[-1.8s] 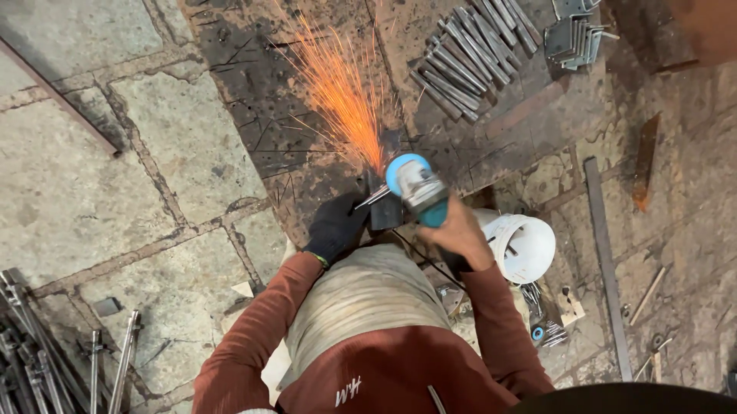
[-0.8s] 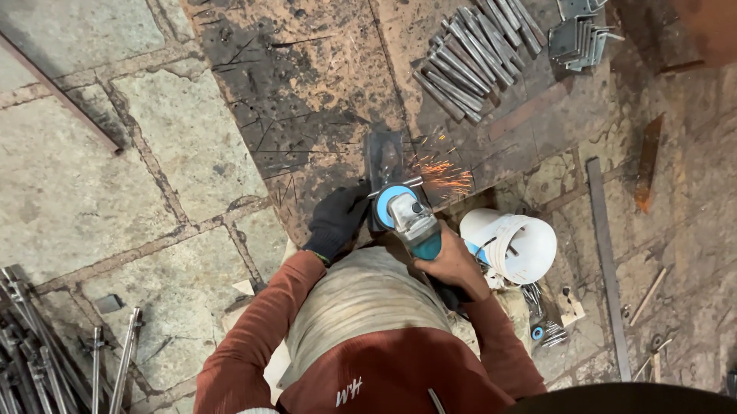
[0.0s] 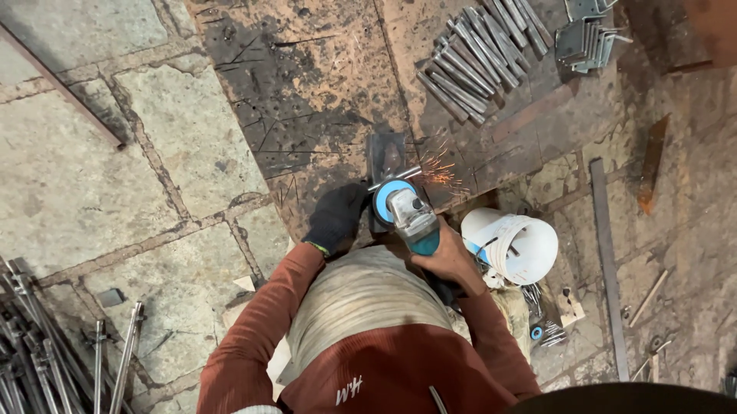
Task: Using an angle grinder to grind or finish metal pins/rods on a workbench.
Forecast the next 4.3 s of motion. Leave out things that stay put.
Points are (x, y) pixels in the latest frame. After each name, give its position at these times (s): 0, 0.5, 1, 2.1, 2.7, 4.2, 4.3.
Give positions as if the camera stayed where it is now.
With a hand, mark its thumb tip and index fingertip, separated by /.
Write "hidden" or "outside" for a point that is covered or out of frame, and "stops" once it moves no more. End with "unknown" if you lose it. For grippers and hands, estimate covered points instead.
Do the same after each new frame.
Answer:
left hand: (364, 189)/(362, 195) (369, 184)/(368, 176) (368, 198)/(369, 185) (358, 186)/(360, 182) (369, 188)/(369, 176) (368, 173)/(370, 172) (374, 179)/(373, 168)

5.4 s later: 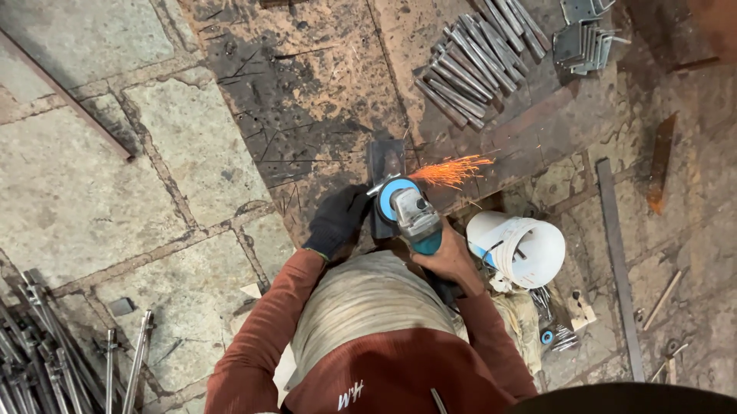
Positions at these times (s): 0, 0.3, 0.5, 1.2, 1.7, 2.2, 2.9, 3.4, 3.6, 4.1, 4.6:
left hand: (366, 195)/(365, 191) (359, 184)/(359, 188) (362, 190)/(365, 186) (367, 202)/(365, 188) (364, 197)/(363, 191) (366, 203)/(365, 197) (368, 196)/(366, 188) (363, 194)/(364, 209) (370, 197)/(368, 186) (367, 198)/(364, 191) (361, 198)/(363, 211)

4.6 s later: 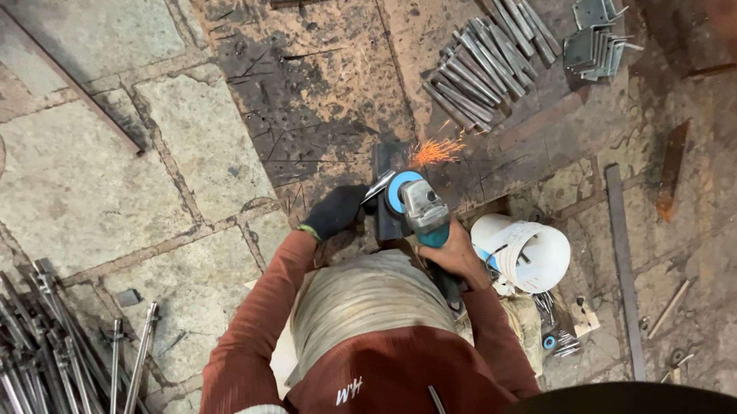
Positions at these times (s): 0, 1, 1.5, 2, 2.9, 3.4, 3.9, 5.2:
angle grinder with blue disc: (426, 214) (443, 223) (446, 222) (451, 211) (439, 199) (430, 201) (423, 203) (438, 194)
short steel pin: (378, 186) (320, 199) (379, 189) (390, 191) (386, 195) stops
left hand: (365, 195)/(367, 209) (302, 205)/(299, 194) (351, 193)/(356, 199) (366, 198)/(369, 193) (371, 202)/(370, 196) stops
right hand: (420, 248)/(432, 216) (432, 256)/(442, 229) (433, 254)/(446, 226) (438, 244)/(446, 225) (432, 232)/(447, 199) (422, 233)/(442, 188) (421, 236)/(431, 203) (430, 226)/(444, 192)

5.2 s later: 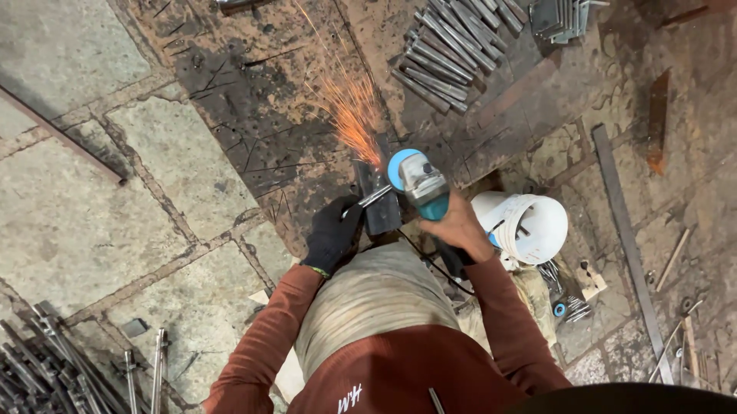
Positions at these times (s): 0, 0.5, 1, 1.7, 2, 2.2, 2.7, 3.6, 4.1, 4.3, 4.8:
angle grinder with blue disc: (426, 189) (429, 188) (432, 190) (411, 201) (430, 193) (416, 197) (452, 188) (441, 192) (437, 192) (434, 190) (428, 185)
left hand: (358, 208)/(356, 201) (359, 208)/(357, 199) (359, 207)/(357, 202) (356, 206)/(358, 207) (355, 204)/(359, 215) (354, 202)/(358, 216) (355, 202)/(356, 204) (354, 198)/(361, 218) (359, 205)/(357, 196) stops
right hand: (421, 222)/(432, 185) (424, 221)/(439, 185) (427, 222)/(440, 185) (412, 238)/(422, 197) (427, 226)/(442, 182) (417, 234)/(427, 192) (448, 221)/(464, 187) (432, 226)/(445, 195) (432, 225)/(446, 191) (428, 226)/(441, 195) (427, 220)/(440, 190)

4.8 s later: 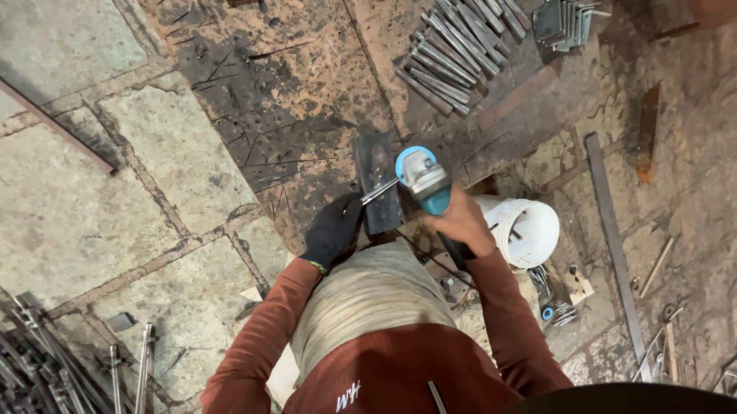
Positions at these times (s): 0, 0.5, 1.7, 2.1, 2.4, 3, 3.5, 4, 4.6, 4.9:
angle grinder with blue disc: (428, 184) (441, 197) (422, 187) (426, 187) (408, 197) (421, 192) (423, 190) (420, 194) (415, 190) (406, 196)
short steel pin: (379, 191) (379, 192) (375, 194) (374, 195) (364, 200) (371, 196) (373, 192) (370, 194) (370, 193) (364, 199)
right hand: (427, 219)/(440, 189) (434, 231)/(442, 204) (419, 223)/(431, 190) (420, 221)/(433, 182) (409, 233)/(420, 192) (420, 228)/(434, 184) (421, 226)/(433, 188) (418, 228)/(429, 193) (413, 225)/(425, 189) (408, 232)/(419, 188)

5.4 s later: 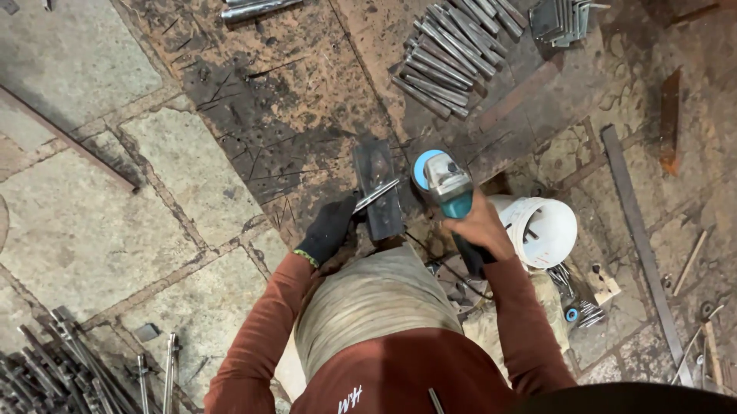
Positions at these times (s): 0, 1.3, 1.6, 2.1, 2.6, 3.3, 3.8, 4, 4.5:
angle grinder with blue disc: (450, 189) (420, 226) (417, 223) (412, 222) (412, 222) (416, 215) (414, 213) (414, 213) (420, 224)
short steel pin: (377, 194) (368, 204) (367, 199) (373, 190) (370, 182) (362, 196) (367, 189) (367, 189) (361, 191)
left hand: (352, 200)/(360, 221) (357, 211)/(355, 199) (358, 209)/(354, 196) (354, 204)/(352, 196) (348, 189)/(354, 208) (352, 205)/(350, 192) (345, 198)/(349, 196) (344, 192)/(354, 211) (350, 205)/(347, 190)
right hand: (446, 220)/(462, 181) (417, 263)/(428, 223) (416, 259)/(426, 224) (412, 257)/(422, 215) (412, 257)/(420, 222) (413, 250)/(421, 215) (412, 248)/(418, 213) (412, 248)/(420, 211) (420, 258)/(428, 225)

